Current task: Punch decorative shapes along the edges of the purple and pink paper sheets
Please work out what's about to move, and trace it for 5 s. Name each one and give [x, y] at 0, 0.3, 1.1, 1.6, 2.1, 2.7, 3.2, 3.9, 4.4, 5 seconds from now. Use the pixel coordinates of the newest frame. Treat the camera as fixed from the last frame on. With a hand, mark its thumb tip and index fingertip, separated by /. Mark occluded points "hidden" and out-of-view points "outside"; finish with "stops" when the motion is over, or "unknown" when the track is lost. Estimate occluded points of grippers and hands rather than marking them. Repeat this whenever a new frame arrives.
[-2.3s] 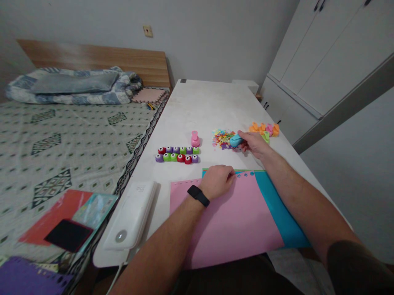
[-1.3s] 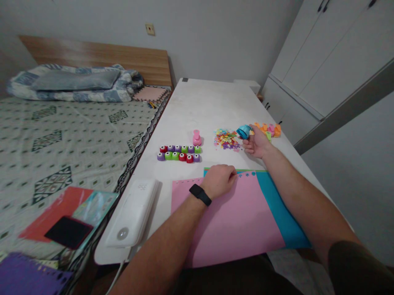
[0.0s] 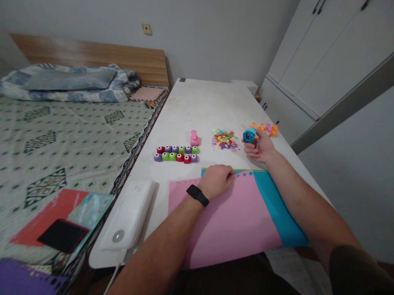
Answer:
blue craft punch: [249, 135] [250, 136] [258, 133] [256, 161] [245, 147] [278, 142] [272, 141] stops
pink craft punch: [195, 138] [195, 138] [195, 138] [195, 138] [195, 138] [195, 138] [195, 138] [195, 138] [192, 140] [239, 133]
left hand: [234, 175]/[232, 178] [235, 176]/[232, 177] [235, 176]/[233, 178] [239, 186]/[239, 187] [240, 184]/[238, 185] [239, 183]/[237, 185] [240, 182]/[238, 184] [239, 183]/[237, 184] [238, 184]/[234, 186] [239, 181]/[236, 184]
right hand: [253, 130]/[245, 139] [254, 131]/[246, 138] [266, 123]/[259, 135] [259, 150]/[257, 164] [251, 138]/[244, 147] [282, 134]/[280, 139] [270, 131]/[270, 137] [230, 125]/[233, 123] [190, 136]/[195, 138] [240, 129]/[246, 128]

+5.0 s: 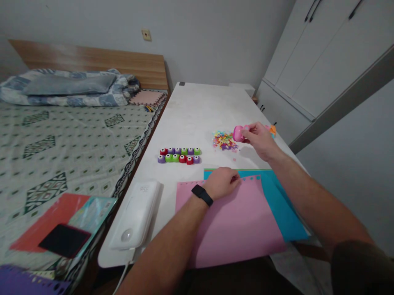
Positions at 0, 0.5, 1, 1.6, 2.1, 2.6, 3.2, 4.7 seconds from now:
pink craft punch: [239, 134] [259, 146] [264, 144] [258, 147] [251, 152] [247, 157] [246, 160] [252, 150]
pink paper sheet: [227, 219] [230, 215] [232, 207] [247, 210] [250, 212] [250, 218] stops
left hand: [241, 180]/[238, 182] [242, 176]/[239, 180] [226, 161]/[222, 166] [233, 168]/[229, 169] [238, 169]/[235, 172] [237, 168]/[234, 175] [238, 169]/[234, 176] [235, 168]/[231, 176]
right hand: [241, 130]/[246, 129] [264, 144]/[259, 144] [269, 141]/[264, 141] [261, 146]/[256, 142] [254, 150]/[247, 148] [250, 155]/[243, 151] [249, 157]/[243, 153] [255, 147]/[251, 144]

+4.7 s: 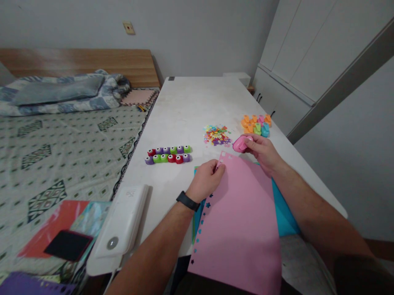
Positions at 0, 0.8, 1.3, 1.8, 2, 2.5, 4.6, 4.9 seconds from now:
pink craft punch: [241, 144] [264, 138] [263, 141] [275, 136] [273, 133] hidden [272, 131] [272, 131]
small red craft punch: [151, 152] [151, 152] [151, 152] [151, 152] [151, 152] [151, 152] [142, 140] [184, 132]
pink paper sheet: [239, 217] [238, 223] [239, 225] [239, 226] [239, 226] [239, 224] [233, 232] [234, 223]
left hand: [224, 165]/[220, 174] [224, 168]/[218, 178] [232, 177]/[224, 188] [231, 175]/[221, 185] [231, 175]/[221, 185] [231, 176]/[221, 186] [222, 174]/[227, 172] [221, 168]/[216, 178]
right hand: [244, 141]/[241, 138] [267, 129]/[266, 131] [265, 131]/[265, 135] [279, 130]/[277, 135] [275, 126]/[274, 130] [256, 130]/[256, 130] [145, 137]/[148, 137] [187, 128]/[190, 128]

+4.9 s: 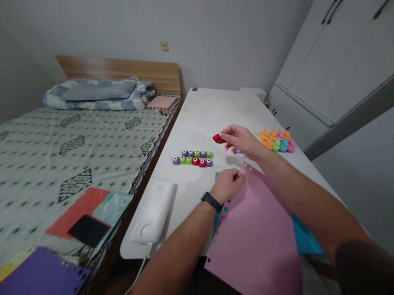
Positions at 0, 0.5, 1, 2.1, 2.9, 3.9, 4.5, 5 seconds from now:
small red craft punch: [218, 138] [256, 153] [255, 159] [260, 163] [257, 165] [255, 165] [254, 169] [253, 170]
pink paper sheet: [256, 229] [257, 218] [257, 220] [257, 225] [256, 229] [255, 229] [254, 231] [254, 233]
left hand: [245, 176]/[239, 184] [238, 169]/[235, 178] [240, 169]/[237, 177] [243, 171]/[239, 179] [243, 171]/[238, 178] [244, 171]/[239, 179] [253, 175]/[243, 173] [253, 177]/[246, 175]
right hand: [220, 135]/[222, 136] [255, 152]/[256, 151] [252, 161]/[251, 156] [254, 169]/[248, 160] [252, 171]/[246, 163] [249, 171]/[245, 166] [248, 175]/[244, 170] [249, 177]/[242, 171]

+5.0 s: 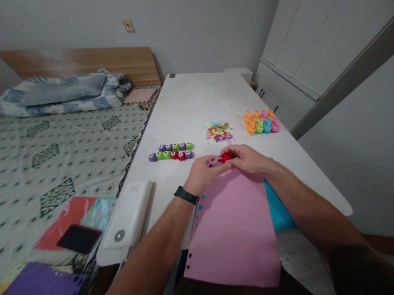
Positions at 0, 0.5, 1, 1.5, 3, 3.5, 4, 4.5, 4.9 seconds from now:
small red craft punch: [227, 157] [226, 158] [227, 156] [225, 155] [225, 154] [227, 150] [233, 149] [236, 150] [238, 152]
left hand: [231, 165]/[226, 163] [230, 164]/[224, 164] [226, 164]/[221, 166] [221, 163]/[218, 168] [221, 163]/[218, 169] [221, 163]/[218, 168] [221, 162]/[219, 166] [220, 161]/[219, 164] [221, 160]/[220, 162]
right hand: [228, 165]/[221, 160] [228, 164]/[221, 161] [227, 163]/[221, 156] [226, 159]/[219, 154] [225, 159]/[218, 151] [228, 154]/[222, 145] [233, 144]/[226, 143] [231, 144]/[235, 152] [229, 153]/[226, 151]

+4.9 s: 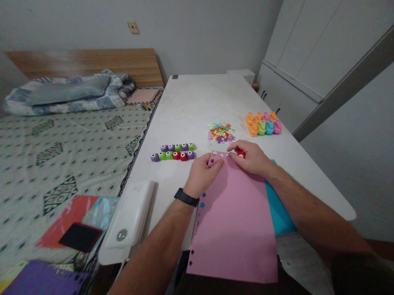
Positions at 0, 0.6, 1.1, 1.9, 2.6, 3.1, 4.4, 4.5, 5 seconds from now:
pink paper sheet: [235, 215] [234, 215] [237, 217] [239, 220] stops
left hand: [223, 161]/[222, 164] [221, 155]/[223, 162] [229, 161]/[227, 157] [227, 160]/[226, 160] [226, 161]/[224, 162] [225, 142]/[222, 148] [224, 152]/[225, 163] [230, 166]/[228, 169] [222, 165]/[223, 168]
right hand: [232, 154]/[228, 152] [232, 156]/[230, 156] [231, 158]/[229, 157] [230, 160]/[228, 158] [231, 161]/[228, 160] [232, 159]/[230, 159] [231, 158]/[229, 157] [230, 156]/[229, 155] [239, 140]/[234, 141]

